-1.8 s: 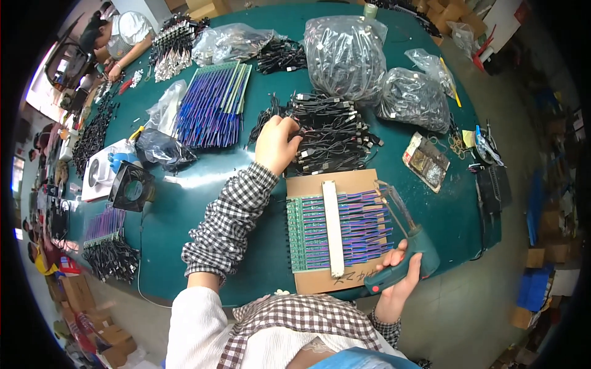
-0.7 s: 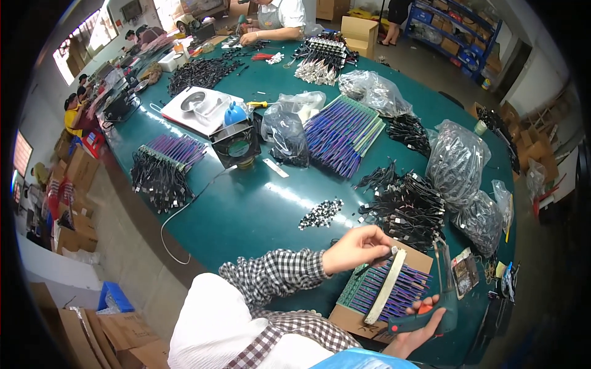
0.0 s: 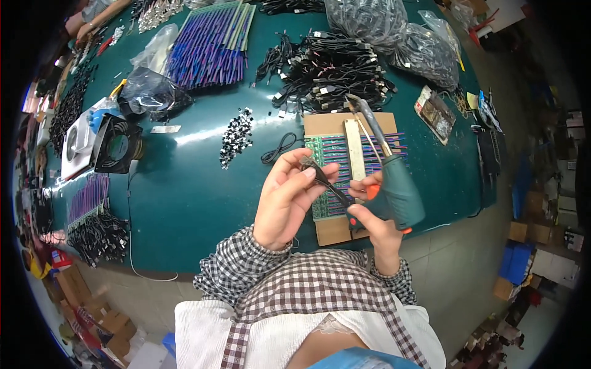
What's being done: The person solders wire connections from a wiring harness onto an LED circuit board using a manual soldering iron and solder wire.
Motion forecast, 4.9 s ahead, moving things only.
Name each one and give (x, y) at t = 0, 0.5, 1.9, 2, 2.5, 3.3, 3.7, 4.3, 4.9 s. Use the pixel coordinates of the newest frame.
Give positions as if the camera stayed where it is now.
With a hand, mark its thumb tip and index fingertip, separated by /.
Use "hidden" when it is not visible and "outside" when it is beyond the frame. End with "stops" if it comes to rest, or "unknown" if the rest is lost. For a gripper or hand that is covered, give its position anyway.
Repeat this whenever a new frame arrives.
green soldering gun: (397, 183) (395, 179) (383, 164) (383, 167) (387, 170) (389, 168) (387, 174) (394, 185) (409, 193)
black USB cable: (326, 182) (321, 199) (332, 196) (333, 197) (320, 194) (321, 196) (320, 199) (292, 175) (294, 160)
left hand: (309, 170)/(311, 151) (304, 198)/(301, 181) (335, 188)/(337, 189) (333, 185)/(334, 186) (336, 192)/(336, 194) (342, 200)/(340, 198) (342, 195)/(339, 193) (315, 172)/(313, 168) (306, 159)/(301, 156)
right hand: (349, 208)/(369, 175) (354, 200)/(366, 177) (347, 182)/(356, 164) (348, 184)/(355, 168) (353, 191)/(359, 170) (356, 188)/(365, 168) (349, 189)/(358, 174) (354, 201)/(363, 188) (380, 208)/(384, 196)

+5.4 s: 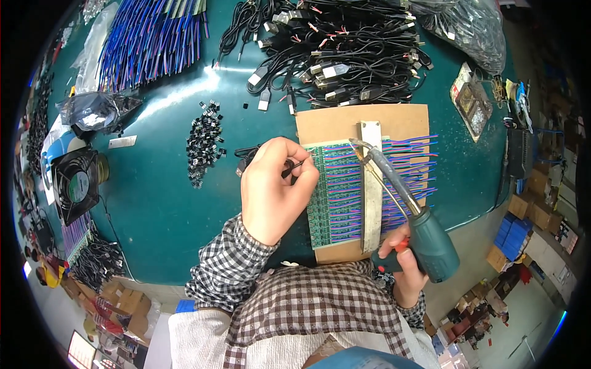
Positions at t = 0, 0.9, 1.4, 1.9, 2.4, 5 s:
green soldering gun: (428, 234) (410, 240) (404, 238) (401, 237) (407, 237) (401, 239)
right hand: (400, 251)/(397, 234) (381, 261)/(380, 237) (371, 255)/(378, 236) (367, 254)/(378, 229) (374, 253)/(377, 238) (367, 257)/(377, 237)

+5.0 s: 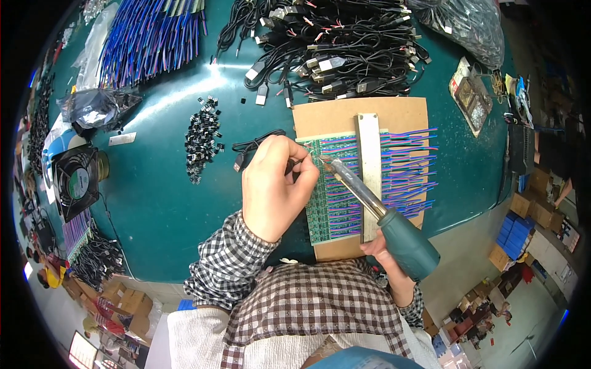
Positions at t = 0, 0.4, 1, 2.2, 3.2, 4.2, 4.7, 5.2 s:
green soldering gun: (402, 234) (410, 232) (427, 224) (453, 211) (458, 213) (470, 220) (477, 225) (455, 218)
black USB cable: (291, 167) (291, 167) (288, 163) hidden (273, 172) stops
black USB cable: hidden hidden hidden hidden hidden (368, 113) (359, 163) (349, 206)
bunch of black USB cables: hidden hidden hidden (349, 1) outside (354, 210) (357, 224) (357, 224)
left hand: (305, 160)/(300, 159) (305, 160)/(299, 159) (304, 161)/(296, 160) (346, 9)/outside outside (333, 254)/(354, 227) (378, 155)/(394, 145) (370, 231)/(366, 228)
right hand: (367, 253)/(377, 233) (382, 248)/(384, 226) (409, 237)/(400, 220) (454, 210)/(438, 198) (457, 216)/(444, 202) unknown

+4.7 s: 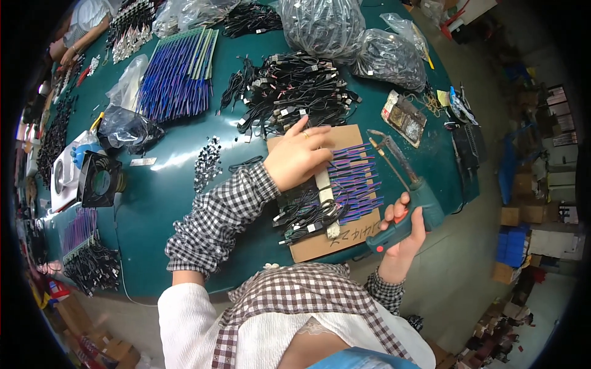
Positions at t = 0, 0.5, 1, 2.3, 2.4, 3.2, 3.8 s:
green soldering gun: (423, 199) (379, 179) (368, 166) (364, 186) (365, 189) (369, 177) (383, 203)
black USB cable: (311, 168) (310, 201) (318, 216) (298, 215) (298, 215) (288, 224) (266, 197)
left hand: (325, 164)/(333, 153) (319, 199)/(315, 196) (319, 216)/(319, 212) (314, 204)/(308, 201) (314, 204)/(308, 202) (308, 216)/(305, 213) (276, 184)/(272, 182)
right hand: (422, 207)/(406, 197) (335, 197)/(352, 169) (330, 195)/(341, 169) (324, 201)/(330, 192) (324, 203)/(329, 194) (331, 192)/(340, 176) (361, 217)/(360, 207)

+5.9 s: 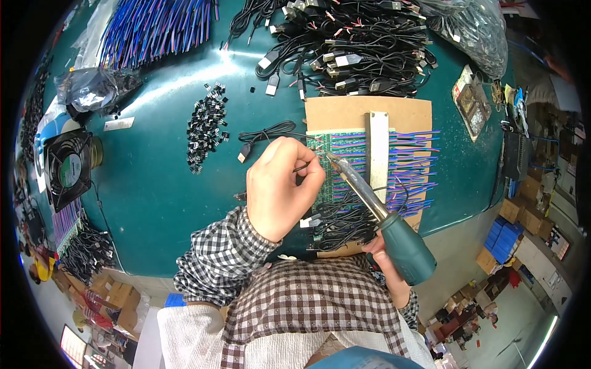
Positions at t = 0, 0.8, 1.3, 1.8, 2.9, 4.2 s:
green soldering gun: (402, 240) (407, 242) (409, 243) (418, 241) (427, 238) (426, 238)
right hand: (366, 254)/(379, 230) (373, 253)/(383, 235) (377, 254)/(385, 230) (393, 252)/(387, 230) (406, 249)/(397, 226) (404, 250)/(397, 225)

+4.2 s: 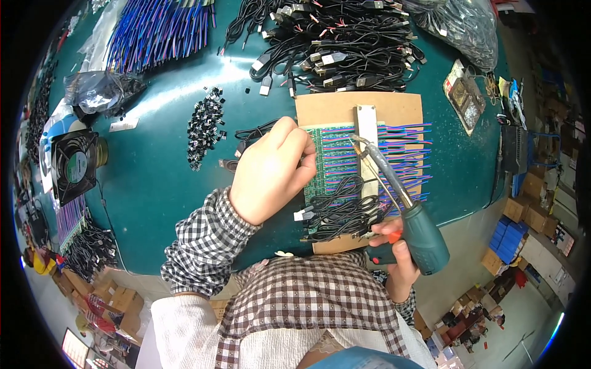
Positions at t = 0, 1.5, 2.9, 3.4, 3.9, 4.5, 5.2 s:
green soldering gun: (422, 231) (409, 237) (395, 236) (397, 236) (408, 234) (443, 213) (443, 220)
black USB cable: (299, 161) (295, 156) hidden (295, 157) (295, 156) (279, 158) (258, 160)
bunch of black USB cables: (341, 212) (341, 212) (341, 212) (341, 212) (341, 212) (341, 212) (353, 221)
right hand: (399, 242)/(392, 218) (384, 251)/(379, 228) (362, 251)/(372, 232) (362, 252)/(373, 231) (379, 247)/(383, 222) (429, 222)/(418, 204) (434, 225)/(424, 208)

